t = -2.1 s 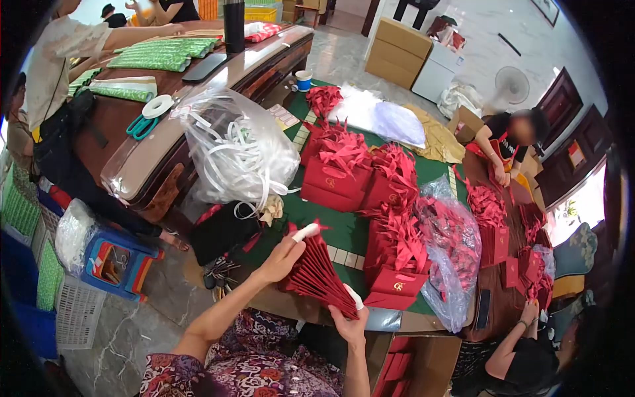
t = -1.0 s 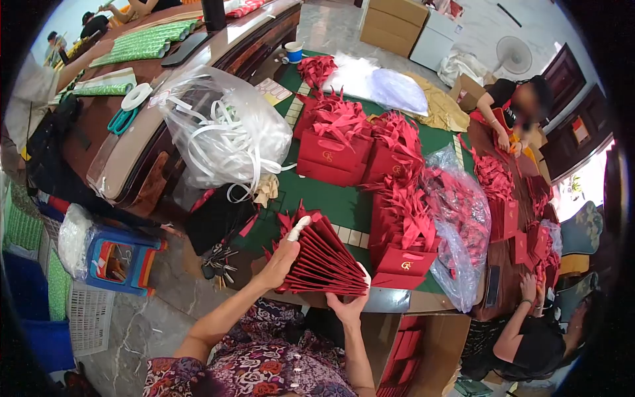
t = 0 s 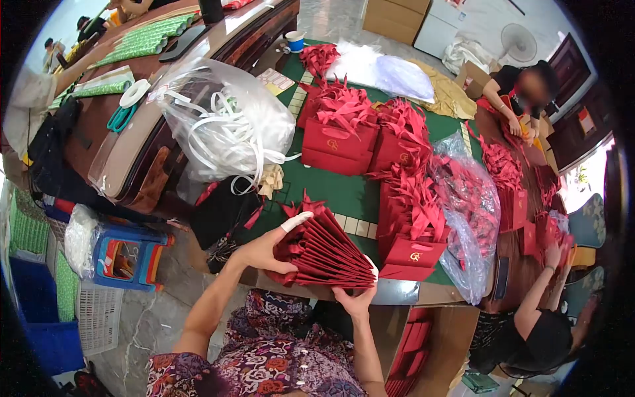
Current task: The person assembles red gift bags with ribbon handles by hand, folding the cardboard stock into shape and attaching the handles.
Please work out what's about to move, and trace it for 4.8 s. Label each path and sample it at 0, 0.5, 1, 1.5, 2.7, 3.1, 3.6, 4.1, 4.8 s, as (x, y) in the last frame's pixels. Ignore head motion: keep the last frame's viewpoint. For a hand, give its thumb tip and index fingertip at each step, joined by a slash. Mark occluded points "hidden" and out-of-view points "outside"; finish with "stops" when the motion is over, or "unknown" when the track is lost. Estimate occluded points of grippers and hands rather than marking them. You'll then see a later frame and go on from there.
stack of red gift bags: (325, 253) (333, 254) (335, 257) (333, 256) (333, 267) stops
left hand: (295, 276)/(309, 214) (308, 270)/(309, 220) (306, 252)/(316, 228) (307, 218)/(322, 201) (319, 285)/(315, 231) (316, 285)/(314, 239) stops
right hand: (331, 288)/(363, 258) (331, 285)/(367, 260) (331, 288)/(368, 263) (331, 288)/(366, 263) (326, 287)/(365, 265) (330, 294)/(381, 269) (341, 302)/(372, 289) (344, 299)/(378, 282) (332, 294)/(373, 262)

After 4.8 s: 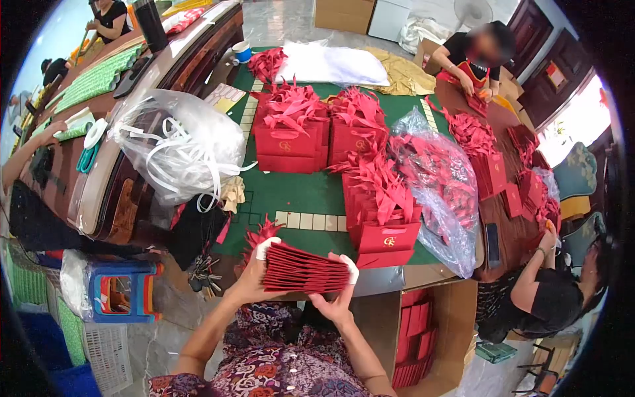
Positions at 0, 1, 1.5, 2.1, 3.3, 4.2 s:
red gift bag: (387, 242) (385, 243) (371, 238) (305, 244) hidden hidden
red gift bag: hidden hidden (393, 230) (393, 230) (393, 230) (375, 224)
right hand: (307, 293)/(343, 255) (397, 262)/(417, 253) (378, 263)/(390, 258) (335, 253)/(329, 244) (405, 254)/(415, 245) (389, 243)/(399, 235)

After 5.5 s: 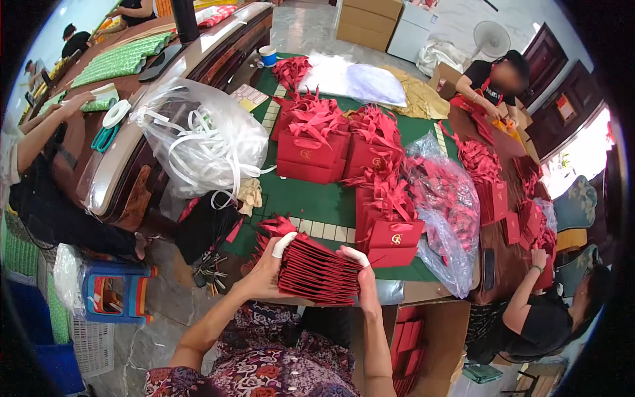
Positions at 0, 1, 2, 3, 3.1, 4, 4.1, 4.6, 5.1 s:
stack of red gift bags: (316, 271) (321, 272) (320, 272) (307, 266) (306, 266) (313, 302) (315, 304) (312, 315) (301, 320)
left hand: (303, 293)/(293, 231) (306, 294)/(300, 235) (303, 282)/(304, 247) (305, 279)/(301, 240) (305, 280)/(302, 237) (305, 298)/(291, 279) (307, 301)/(291, 281) (304, 314)/(286, 289) (309, 321)/(294, 294)
right hand: (365, 268)/(342, 252) (364, 294)/(352, 260) (315, 299)/(348, 266) (316, 287)/(322, 242) (316, 282)/(321, 244) (328, 306)/(342, 279) (329, 312)/(343, 285) (327, 334)/(330, 297) (292, 300)/(291, 286)

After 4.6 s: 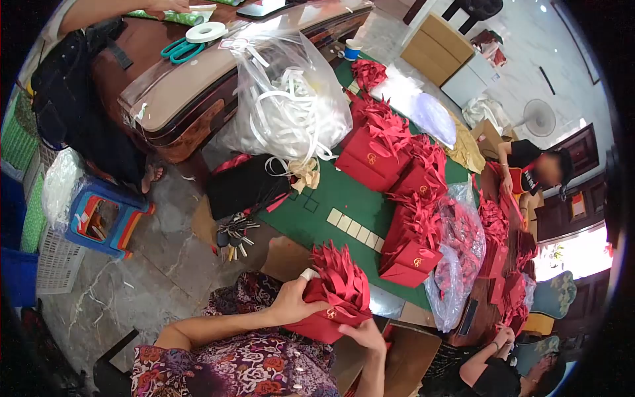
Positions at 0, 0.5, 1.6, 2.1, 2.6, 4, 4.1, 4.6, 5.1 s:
stack of red gift bags: (330, 308) (328, 311) (326, 298) (337, 296) (335, 296) (377, 269) (391, 262) (492, 202) (491, 156)
left hand: (330, 305)/(318, 277) (331, 312)/(325, 283) (319, 286)/(310, 264) (332, 282)/(329, 255) (327, 279)/(325, 257) (361, 253)/(356, 237) (369, 257)/(364, 234) (484, 186)/(476, 178) (485, 147)/(480, 143)
right hand: (336, 329)/(346, 295) (329, 289)/(330, 275) (372, 289)/(387, 274) (355, 282)/(363, 272) (352, 283)/(358, 276) (381, 277)/(393, 262) (396, 271)/(405, 255) (456, 276)/(462, 265) (419, 302)/(425, 296)

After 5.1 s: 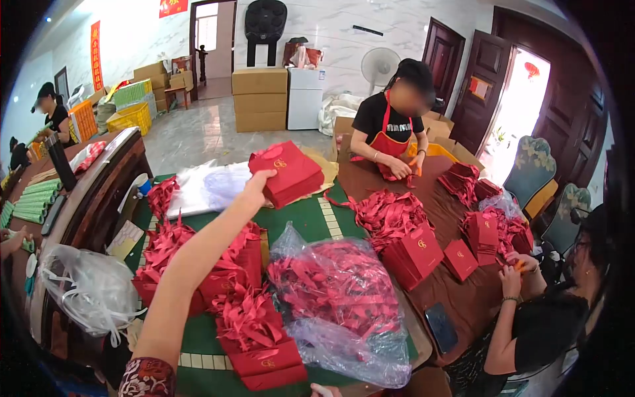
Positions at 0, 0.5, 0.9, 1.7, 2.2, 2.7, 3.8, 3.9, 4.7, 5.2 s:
stack of red gift bags: (287, 174) (324, 217) (332, 217) (336, 216) (345, 215) (338, 214) (327, 219) stops
stack of red gift bags: (258, 342) (258, 342) (258, 342) (258, 342) (258, 342) (258, 342) (261, 346) (261, 345) (246, 357) (215, 379)
left hand: (276, 171)/(276, 170) (317, 217)/(313, 215) (322, 218)/(318, 218) (331, 214)/(324, 217) (336, 213)/(328, 217) (310, 214)/(309, 202) (226, 361)/(220, 339) (236, 363)/(221, 335) (238, 369)/(230, 347) outside/(198, 374)
right hand: (316, 392)/(315, 386) (317, 394)/(314, 389) (310, 393)/(313, 388) (312, 394)/(314, 385) (313, 394)/(313, 385) (313, 394)/(312, 386) (284, 379)/(310, 367) (283, 378)/(310, 366) (274, 378)/(298, 364) outside/(256, 381)

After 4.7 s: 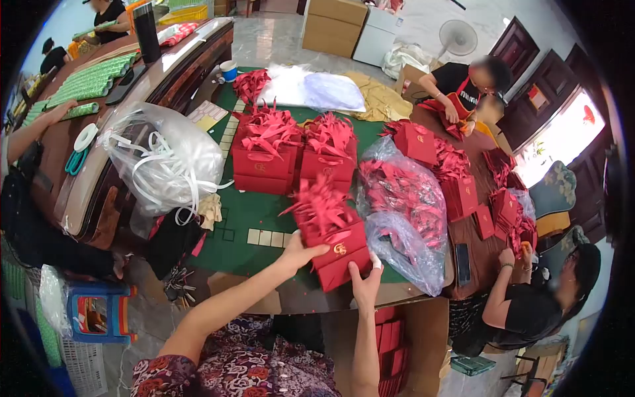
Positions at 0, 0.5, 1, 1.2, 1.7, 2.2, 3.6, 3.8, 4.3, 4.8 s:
stack of red gift bags: (332, 238) (295, 260) (294, 259) (294, 258) (293, 257) (291, 255) (256, 271) (263, 272) (263, 277) (270, 280)
left hand: (328, 248)/(317, 228) (293, 284)/(273, 256) (273, 293)/(261, 275) (259, 273)/(256, 265) (254, 273)/(244, 260) (287, 271)/(270, 249) (221, 276)/(207, 260) (229, 239)/(226, 216) (252, 317)/(241, 240) (263, 313)/(246, 243)
right hand: (354, 261)/(375, 251) (318, 284)/(337, 263) (317, 283)/(336, 262) unknown

